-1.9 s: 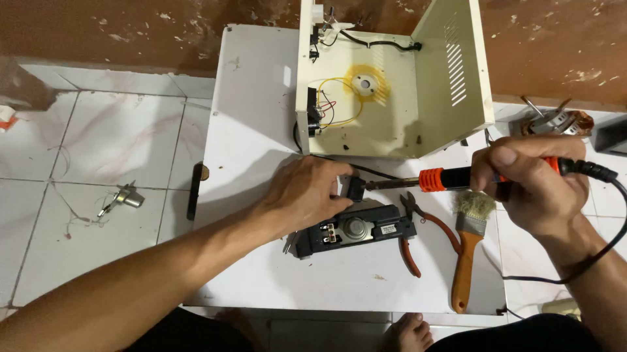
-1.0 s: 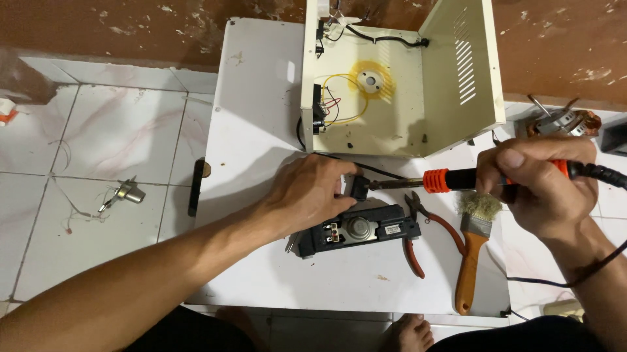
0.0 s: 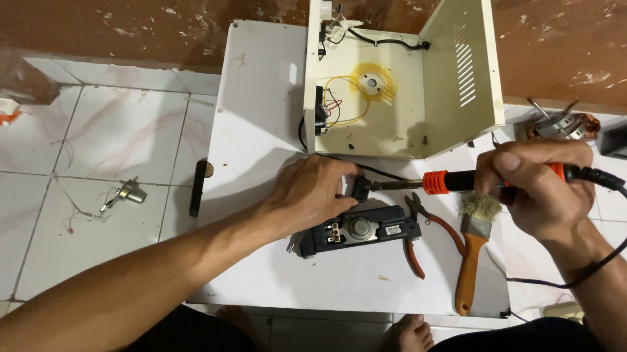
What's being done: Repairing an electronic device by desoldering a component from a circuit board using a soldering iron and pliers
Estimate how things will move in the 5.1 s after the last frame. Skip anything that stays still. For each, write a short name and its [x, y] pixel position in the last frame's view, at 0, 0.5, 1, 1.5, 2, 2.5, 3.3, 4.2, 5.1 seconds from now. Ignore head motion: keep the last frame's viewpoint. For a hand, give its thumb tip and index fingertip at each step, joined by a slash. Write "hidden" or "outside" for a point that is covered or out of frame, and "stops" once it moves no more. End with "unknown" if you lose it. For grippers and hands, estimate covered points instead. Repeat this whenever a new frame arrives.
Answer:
orange and black soldering iron: [458, 181] [465, 181] [463, 182] [462, 182] [471, 180] [466, 182] [464, 183] [468, 183] [473, 181]
right hand: [500, 160]/[480, 187] [508, 160]/[502, 192] [505, 160]/[501, 193] [504, 159]/[495, 191] [519, 159]/[516, 183] [510, 159]/[497, 190] [506, 162]/[500, 196] [511, 161]/[499, 190] [519, 159]/[511, 191]

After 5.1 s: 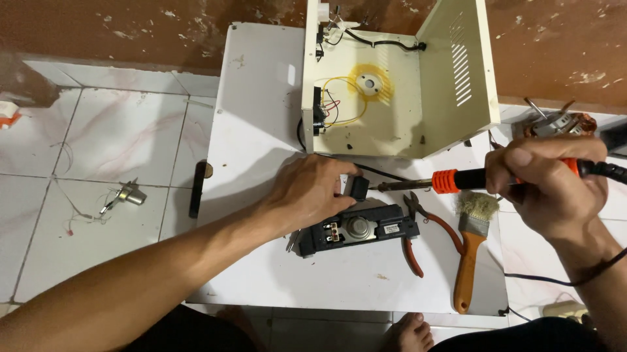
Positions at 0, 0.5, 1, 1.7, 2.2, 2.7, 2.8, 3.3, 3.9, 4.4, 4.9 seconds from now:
orange and black soldering iron: [469, 179] [467, 180] [481, 177] [462, 181] stops
right hand: [513, 156]/[506, 188] [509, 157]/[506, 187] [540, 159]/[515, 183] [505, 161]/[504, 192] [496, 162]/[492, 196] [496, 162]/[489, 193] [494, 162]/[491, 194] [503, 162]/[501, 191] [497, 163]/[489, 192] [510, 161]/[507, 186] [499, 163]/[496, 193]

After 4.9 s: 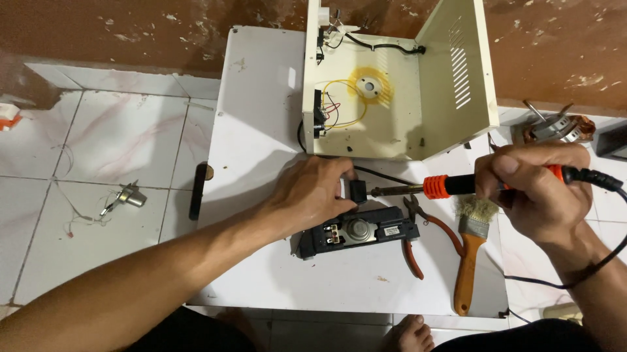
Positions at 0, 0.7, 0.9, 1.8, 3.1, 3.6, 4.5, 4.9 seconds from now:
orange and black soldering iron: [458, 185] [463, 183] [462, 185] [461, 186] [459, 187] [475, 188] [461, 189] [459, 190]
right hand: [498, 166]/[496, 196] [507, 163]/[503, 197] [505, 164]/[497, 195] [499, 163]/[488, 202] [497, 169]/[482, 203] [523, 171]/[498, 205] [496, 168]/[479, 203] [496, 172]/[479, 205]

